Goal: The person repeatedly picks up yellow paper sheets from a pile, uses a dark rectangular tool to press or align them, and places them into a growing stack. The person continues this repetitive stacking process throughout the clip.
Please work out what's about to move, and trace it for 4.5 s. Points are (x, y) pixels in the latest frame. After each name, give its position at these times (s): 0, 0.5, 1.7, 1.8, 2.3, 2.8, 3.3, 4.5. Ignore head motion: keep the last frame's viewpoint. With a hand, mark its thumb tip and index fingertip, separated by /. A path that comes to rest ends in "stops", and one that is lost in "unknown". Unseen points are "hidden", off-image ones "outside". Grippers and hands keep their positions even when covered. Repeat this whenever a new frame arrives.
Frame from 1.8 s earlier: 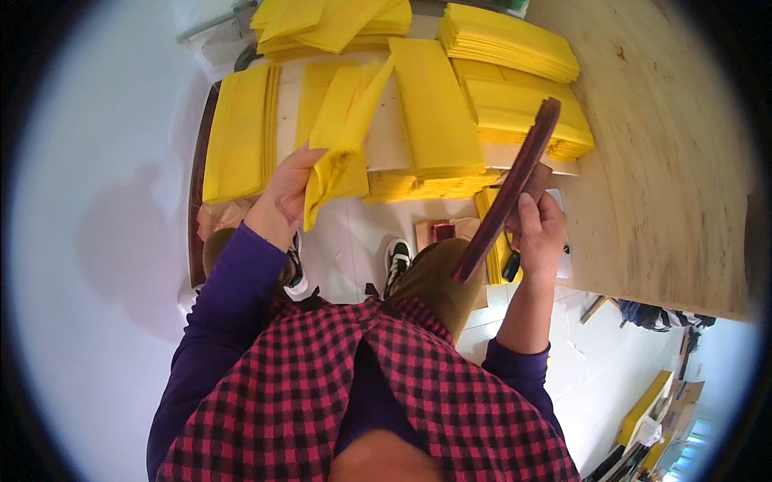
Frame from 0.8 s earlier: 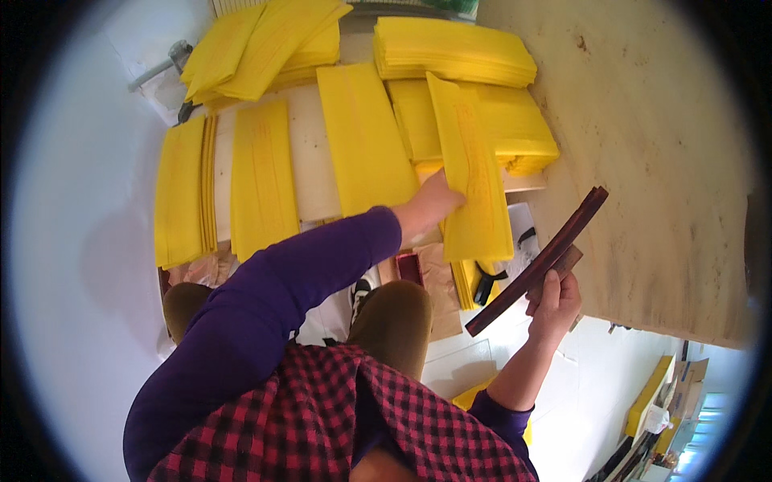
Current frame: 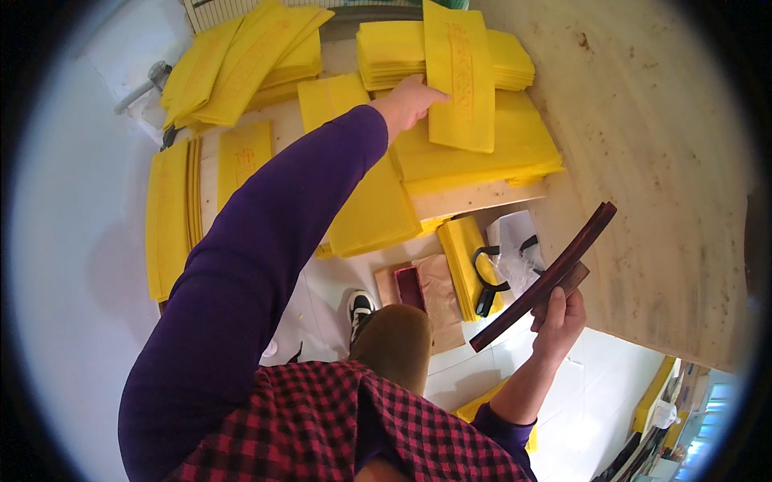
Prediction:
dark red wooden stamp: (549, 278) (529, 252) (397, 230) (406, 230) (429, 240) (419, 245) (311, 232) (275, 207)
yellow paper sheet: (365, 193) (365, 193) (365, 193) (365, 193) (315, 175) (309, 178) (239, 228) (239, 224)
left hand: (451, 95)/(443, 77) (305, 139)/(302, 115) (240, 237)/(225, 224) (242, 230)/(226, 215) (345, 183)/(337, 182) (316, 179)/(314, 173) (255, 234)/(251, 229) (269, 259)/(268, 256)
right hand: (560, 286)/(551, 287) (543, 262)/(533, 262) (410, 229)/(408, 234) (417, 227)/(416, 232) (444, 238)/(439, 242) (430, 246)/(427, 248) (316, 235)/(333, 242) (264, 199)/(285, 197)

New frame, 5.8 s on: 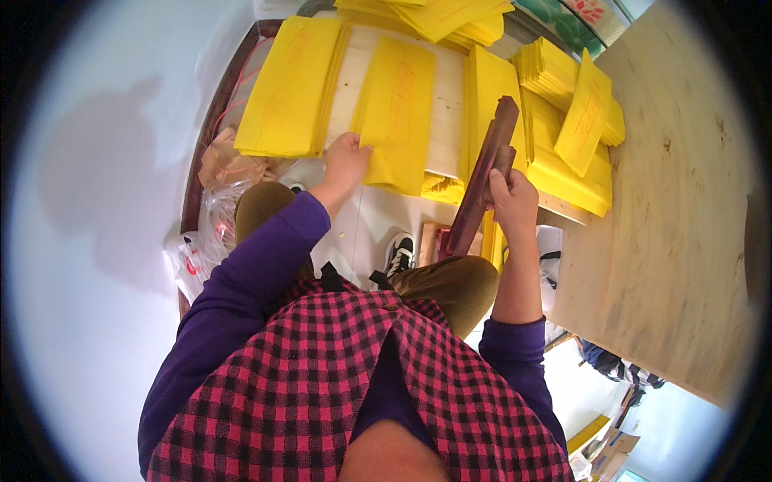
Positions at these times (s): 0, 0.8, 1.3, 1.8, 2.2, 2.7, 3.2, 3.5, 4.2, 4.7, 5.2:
dark red wooden stamp: (485, 175) (544, 202) (541, 201) (516, 185) (454, 148) (418, 123) (409, 120) (403, 123) (439, 121) (479, 176) (529, 200)
yellow paper sheet: (492, 108) (504, 129) (503, 125) (453, 121) (404, 125) (393, 117) (389, 116) (387, 117) (394, 115) (396, 103) (409, 96)
left hand: (370, 148)/(366, 143) (480, 150)/(471, 146) (487, 141)/(483, 139) (423, 141)/(428, 131) (381, 157)/(381, 144) (377, 154)/(379, 144) (378, 154)/(380, 144) (379, 155)/(377, 143) (374, 143)/(371, 134) (373, 126)/(370, 120) (446, 139)/(440, 130)
right hand: (493, 172)/(496, 188) (557, 201)/(549, 211) (551, 201)/(544, 212) (524, 185)/(520, 197) (462, 142)/(467, 156) (421, 111)/(433, 121) (409, 108)/(422, 116) (402, 111)/(415, 118) (444, 113)/(455, 125) (488, 172)/(492, 187) (539, 199)/(532, 207)

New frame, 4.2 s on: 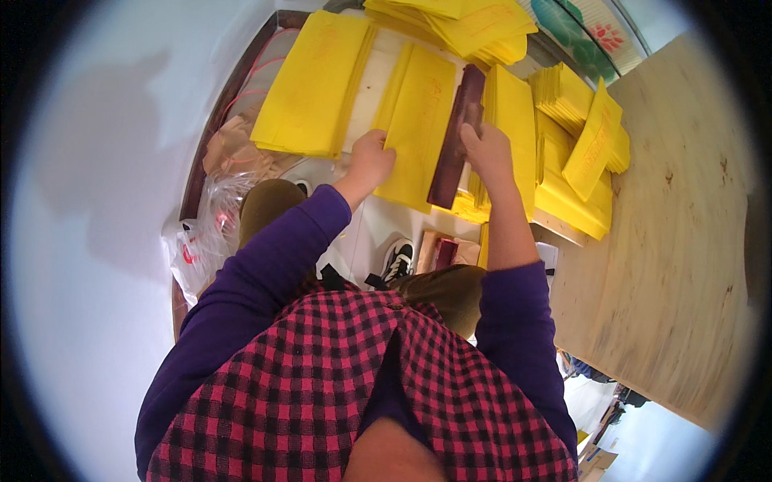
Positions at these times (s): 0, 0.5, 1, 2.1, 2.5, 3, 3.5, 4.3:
dark red wooden stamp: (457, 135) (491, 193) (536, 221) (529, 212) (491, 182) (451, 142) (433, 116) (427, 120)
yellow paper sheet: (416, 125) (420, 114) (439, 111) (439, 111) hidden hidden hidden hidden
yellow paper sheet: (515, 133) (515, 133) (515, 133) (464, 131) (418, 125) (412, 120) stops
left hand: (389, 149)/(387, 140) (390, 131)/(387, 125) (461, 153)/(457, 144) (440, 134)/(441, 130) (392, 138)/(390, 134) (390, 135)/(387, 128) (382, 155)/(374, 139) (383, 154)/(376, 137)
right hand: (464, 128)/(471, 141) (500, 191)/(502, 205) (546, 221)/(537, 228) (539, 212)/(531, 219) (500, 179)/(499, 193) (458, 131)/(464, 147) (435, 104)/(447, 114) (433, 106)/(441, 116)

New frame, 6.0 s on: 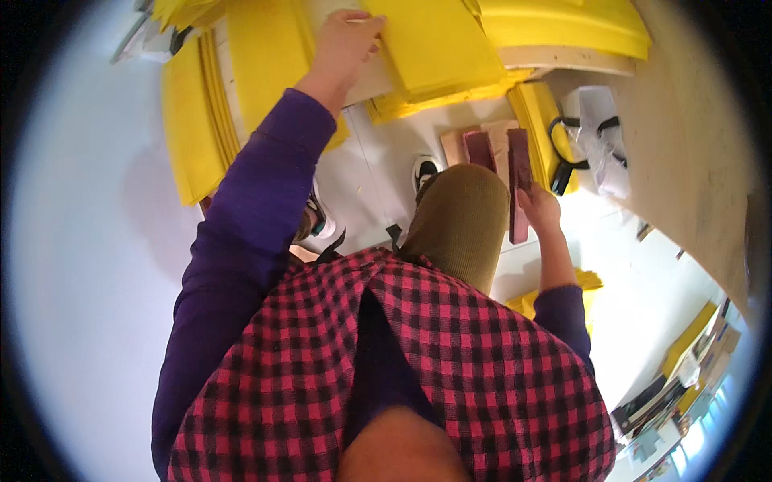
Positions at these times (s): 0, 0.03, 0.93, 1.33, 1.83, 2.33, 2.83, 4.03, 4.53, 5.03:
dark red wooden stamp: (520, 184) (513, 187) (477, 171) (484, 169) (522, 191) (564, 164) (589, 87) (296, 69) (304, 70) (375, 22)
yellow paper sheet: (434, 36) (436, 39) (417, 47) (423, 13) (375, 12) (284, 94) (272, 82) (260, 89) (263, 88) (266, 87)
left hand: (383, 21)/(372, 19) (381, 19)/(371, 18) (358, 10)/(359, 17) (397, 14)/(396, 17) (356, 33)/(358, 25) (278, 108)/(281, 94) (273, 103)/(277, 93) (297, 150)/(312, 150) (294, 150)/(310, 149) (283, 153)/(287, 162)
right hand: (524, 189)/(535, 194) (516, 190)/(527, 195) (482, 184)/(484, 186) (487, 186)/(494, 186) (520, 197)/(529, 202) (561, 174)/(566, 180) (591, 106)/(599, 118) (283, 58)/(313, 61) (290, 63)/(314, 60) outside/(393, 21)

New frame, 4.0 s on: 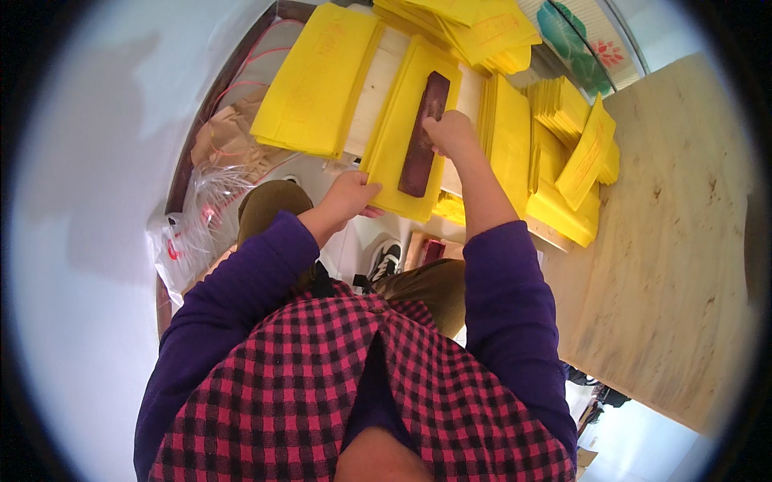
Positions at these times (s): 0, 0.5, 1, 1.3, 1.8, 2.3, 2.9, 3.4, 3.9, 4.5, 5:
dark red wooden stamp: (425, 133) (418, 133) (513, 171) (535, 223) (536, 245) (535, 246) (513, 219) (471, 168) (432, 134) (418, 136) (431, 134)
yellow paper sheet: (413, 127) (414, 128) (418, 130) (441, 121) (441, 121) (441, 121) hidden hidden hidden hidden hidden
yellow paper sheet: (510, 145) (510, 145) (510, 145) (510, 145) (502, 152) (499, 147) (409, 141) (409, 130) stops
left hand: (380, 184)/(385, 192) (378, 182)/(382, 189) (372, 177)/(359, 184) (430, 172)/(419, 171) (490, 164)/(483, 159) (495, 154)/(495, 147) (397, 161)/(401, 147) (389, 155)/(393, 144) (381, 159)/(377, 138) stops
right hand: (429, 119)/(438, 139) (420, 122)/(426, 133) (529, 167)/(518, 176) (550, 225)/(537, 226) (547, 250)/(537, 247) (544, 252)/(535, 250) (525, 223)/(515, 223) (482, 166)/(482, 182) (440, 120)/(449, 139) (420, 125)/(429, 134) (440, 122)/(443, 138)

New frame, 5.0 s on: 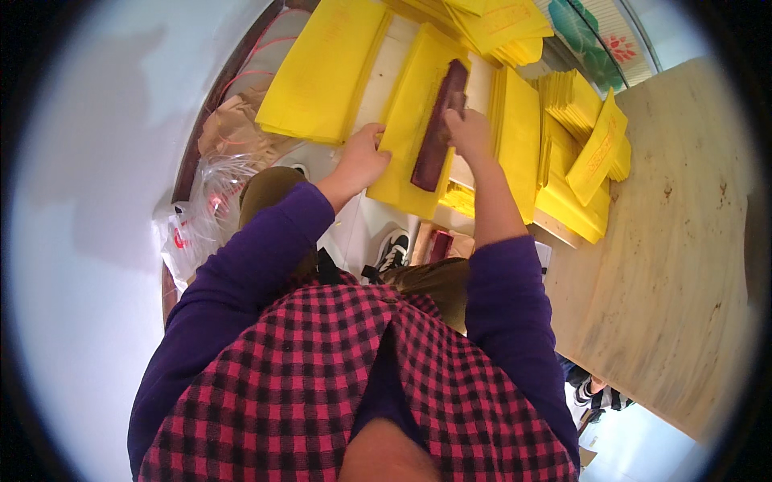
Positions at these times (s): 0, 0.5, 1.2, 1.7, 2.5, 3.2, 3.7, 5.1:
dark red wooden stamp: (440, 124) (517, 195) (547, 234) (546, 237) (539, 227) (496, 176) (442, 118) (512, 159)
yellow paper sheet: (419, 120) (427, 109) (429, 100) (429, 100) hidden hidden hidden hidden
yellow paper sheet: (520, 141) (520, 141) (520, 141) (522, 150) (434, 137) (422, 119) (416, 119) (425, 116)
left hand: (386, 152)/(382, 127) (396, 131)/(391, 109) (488, 162)/(480, 158) (501, 159)/(496, 156) (401, 140)/(404, 128) (394, 139)/(391, 126) (389, 161)/(387, 154) (383, 161)/(383, 151)
right hand: (449, 112)/(453, 128) (531, 190)/(522, 204) (561, 236)/(550, 236) (556, 240)/(546, 240) (550, 228)/(540, 229) (507, 168)/(507, 186) (449, 104)/(459, 122) (527, 160)/(506, 150)

